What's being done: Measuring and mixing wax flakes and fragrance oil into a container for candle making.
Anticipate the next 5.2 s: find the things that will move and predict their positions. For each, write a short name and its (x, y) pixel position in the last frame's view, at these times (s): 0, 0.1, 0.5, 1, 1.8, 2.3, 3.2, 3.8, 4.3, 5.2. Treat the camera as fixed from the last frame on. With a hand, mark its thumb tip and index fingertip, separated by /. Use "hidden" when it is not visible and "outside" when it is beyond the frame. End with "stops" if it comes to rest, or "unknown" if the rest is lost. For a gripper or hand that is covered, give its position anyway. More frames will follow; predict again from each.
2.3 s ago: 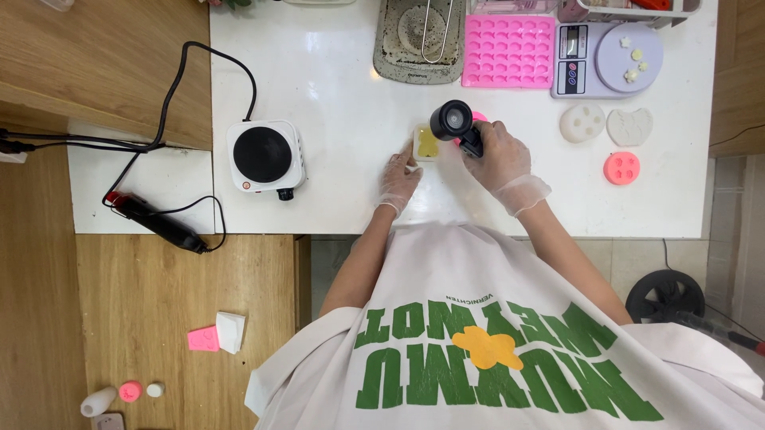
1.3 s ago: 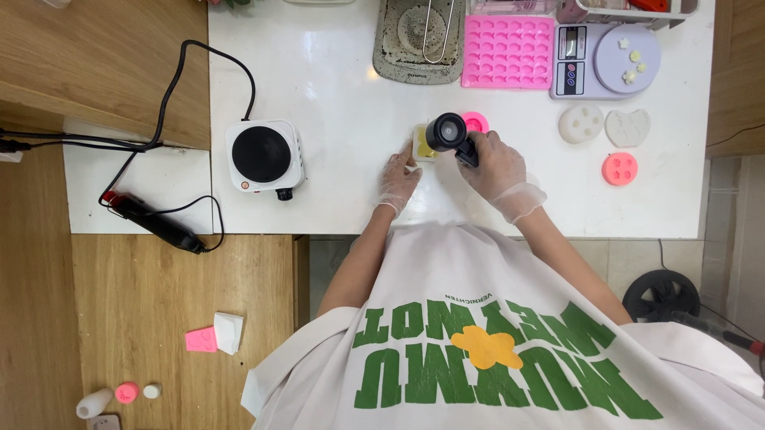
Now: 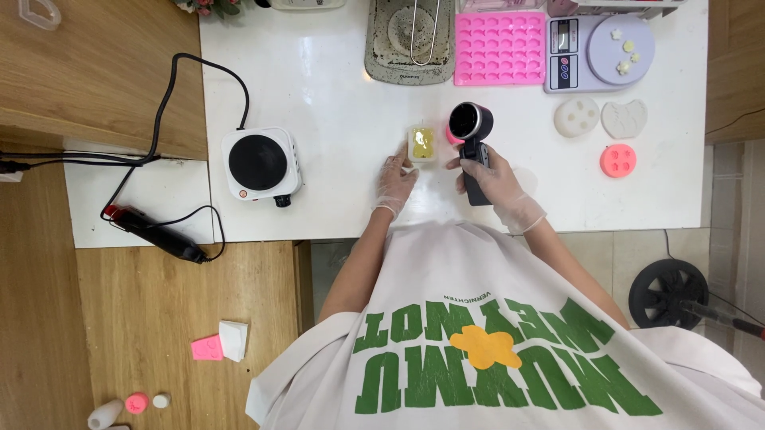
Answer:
black handheld fan: (472, 140) (471, 142) (461, 155) (467, 145) (480, 137) (476, 153) (448, 180) (435, 198) (351, 163) (276, 77)
left hand: (417, 173)/(407, 144) (417, 174)/(408, 145) (416, 176)/(408, 146) (413, 171)/(405, 150) (411, 174)/(406, 152) (411, 173)/(404, 151) (451, 127)/(455, 119) (438, 150)/(457, 175) (335, 127)/(346, 137) (296, 66)/(282, 62)
right hand: (463, 162)/(462, 153) (462, 163)/(456, 156) (456, 180)/(447, 170) (457, 177)/(462, 163) (466, 166)/(464, 157) (467, 177)/(461, 166) (438, 196)/(437, 196) (435, 225)/(454, 213) (449, 179)/(450, 163) (472, 197)/(471, 188)

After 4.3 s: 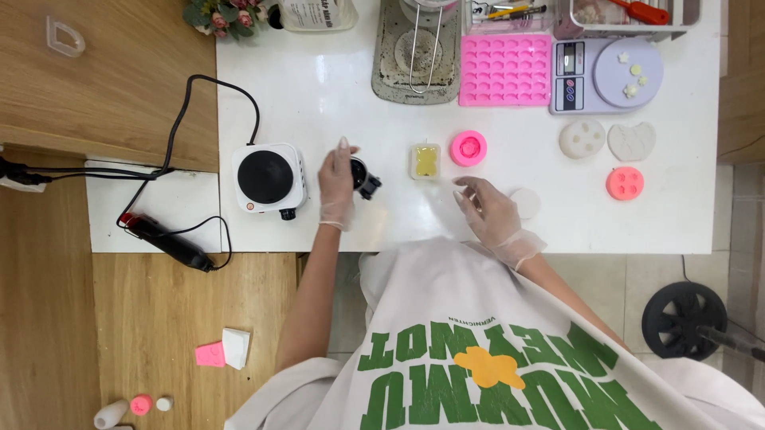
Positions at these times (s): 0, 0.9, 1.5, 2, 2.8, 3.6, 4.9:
black handheld fan: (362, 178) (294, 95) (293, 94) (292, 95) (295, 106) stops
rectangular mold with yellow wax: (426, 161) (426, 161) (426, 161) (428, 158) (434, 162) (429, 152) (436, 132)
left hand: (348, 145)/(359, 153) (314, 85)/(301, 81) (308, 84)/(295, 77) (302, 84)/(265, 70) (420, 175)/(413, 157) (418, 153)/(413, 140) (409, 145)/(422, 112)
right hand: (457, 199)/(459, 183) (480, 216)/(480, 206) (441, 183)/(455, 145) (429, 179)/(431, 135) (438, 198)/(457, 156) (430, 180)/(444, 150) (446, 161)/(456, 127)

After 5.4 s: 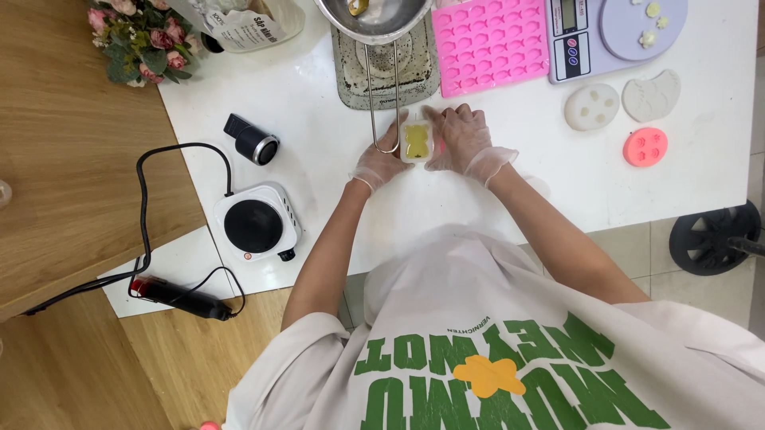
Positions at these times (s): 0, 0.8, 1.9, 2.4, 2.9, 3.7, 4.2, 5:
rectangular mold with yellow wax: (416, 141) (423, 109) outside outside (414, 14) stops
round white four-cavity mold: (591, 106) (591, 106) (591, 106) (591, 106) (574, 103) (562, 96) (445, 196) (443, 241)
left hand: (416, 165)/(408, 110) (426, 135)/(419, 81) (406, 74)/(392, 41) (370, 103)/(373, 74) (387, 115)/(359, 69) (452, 210)/(431, 173) (426, 258)/(409, 194) (394, 328)/(388, 257)
right hand: (433, 168)/(428, 110) (441, 135)/(434, 84) (447, 27)/outside (448, 15)/outside (577, 94)/(645, 57) (545, 126)/(610, 100) (514, 279)/(509, 195) (479, 293)/(466, 232)

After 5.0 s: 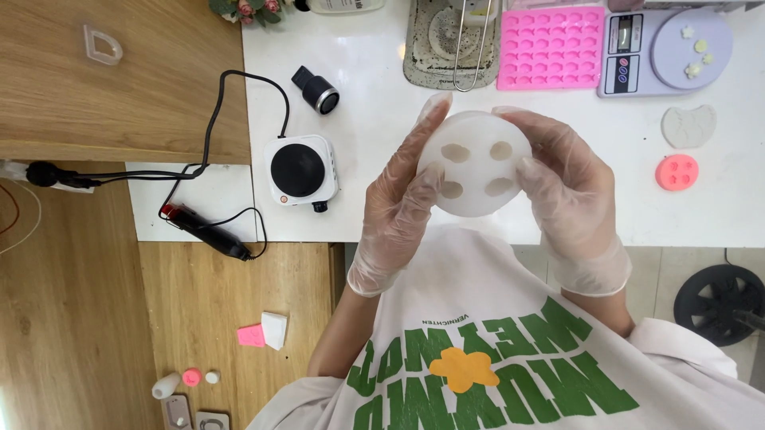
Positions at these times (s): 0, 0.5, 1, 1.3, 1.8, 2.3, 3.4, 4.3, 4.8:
round white four-cavity mold: (475, 164) (427, 178) (361, 194) (369, 172) stops
steel melting pot with gold spoon: (473, 24) (473, 24) (473, 24) (473, 24) (473, 24) (473, 24) (246, 156) (241, 239) (241, 239)
left hand: (435, 166)/(439, 106) (392, 189)/(391, 124) (328, 192)/(336, 128) (352, 181)/(331, 135) (329, 249)/(317, 229) (330, 228)/(319, 211) (320, 264)/(307, 251) (327, 312)/(314, 301) (331, 346)/(325, 341)
right hand: (513, 168)/(506, 120) (475, 189)/(475, 128) (413, 215)/(429, 147) (403, 170)/(408, 151) (389, 173)/(390, 158) (485, 45)/(452, 51) (309, 185)/(304, 204) (327, 189)/(322, 213) (329, 247)/(333, 263)

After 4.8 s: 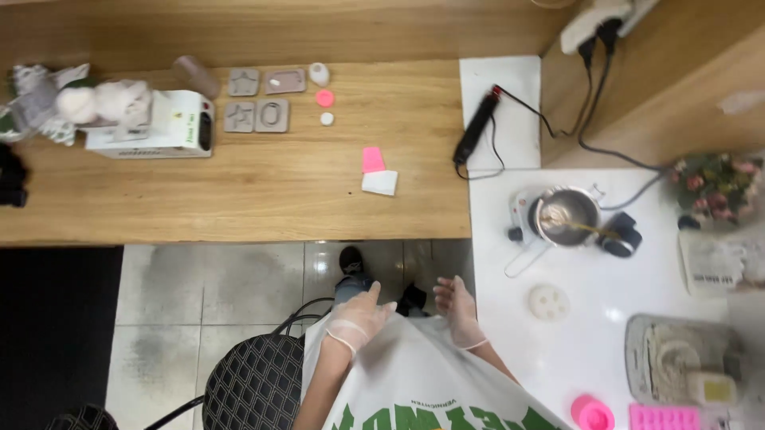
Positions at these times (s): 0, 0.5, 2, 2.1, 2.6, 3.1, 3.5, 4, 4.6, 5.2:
round white four-cavity mold: (547, 301) (547, 301) (547, 301) (547, 301) (547, 301) (547, 301) (547, 301) (547, 301) (547, 301) (572, 331)
zip bag of wax flakes: (717, 260) (717, 260) (717, 260) (717, 260) (717, 260) (717, 260) (717, 260) (760, 300) outside outside
left hand: (389, 302)/(374, 285) (278, 295)/(270, 286) (98, 178)/(124, 167) (116, 177)/(147, 163) (348, 232)/(368, 227) (597, 307)/(607, 308) (566, 297)/(579, 300) (538, 273)/(544, 268) (547, 375)/(578, 327) (560, 344)/(576, 317)
right hand: (458, 278)/(438, 281) (366, 233)/(358, 242) (139, 180)/(139, 168) (162, 177)/(165, 168) (431, 314)/(434, 298) outside (736, 409)/(751, 404) outside outside outside

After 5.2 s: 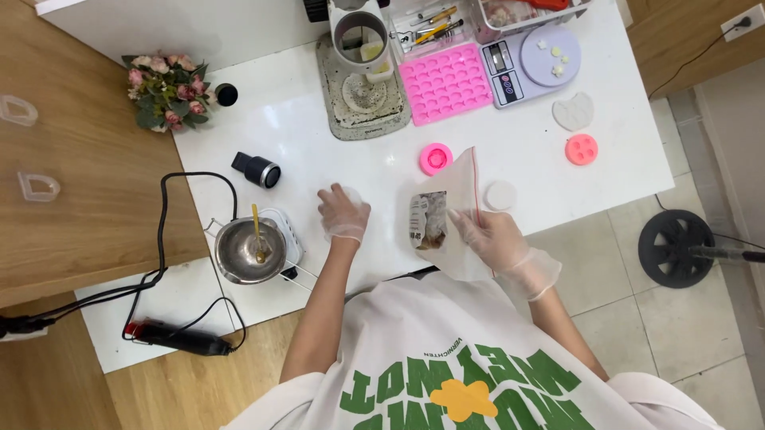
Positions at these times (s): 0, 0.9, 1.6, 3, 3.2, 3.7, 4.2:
round white four-cavity mold: (348, 197) (340, 160) stops
zip bag of wax flakes: (446, 221) (389, 210) (386, 210) (387, 195) (387, 195) (399, 218) (408, 218)
left hand: (363, 205)/(336, 189) (382, 215)/(378, 207) (389, 215)/(381, 215) (383, 209)/(383, 221) (395, 207)/(377, 213) (406, 267)/(413, 275) (372, 210)/(380, 201)
right hand: (454, 218)/(464, 239) (393, 234)/(401, 232) (397, 232)/(397, 229) (397, 200)/(403, 206) (395, 212)/(407, 210) (427, 177)/(432, 174) (422, 198)/(430, 191)

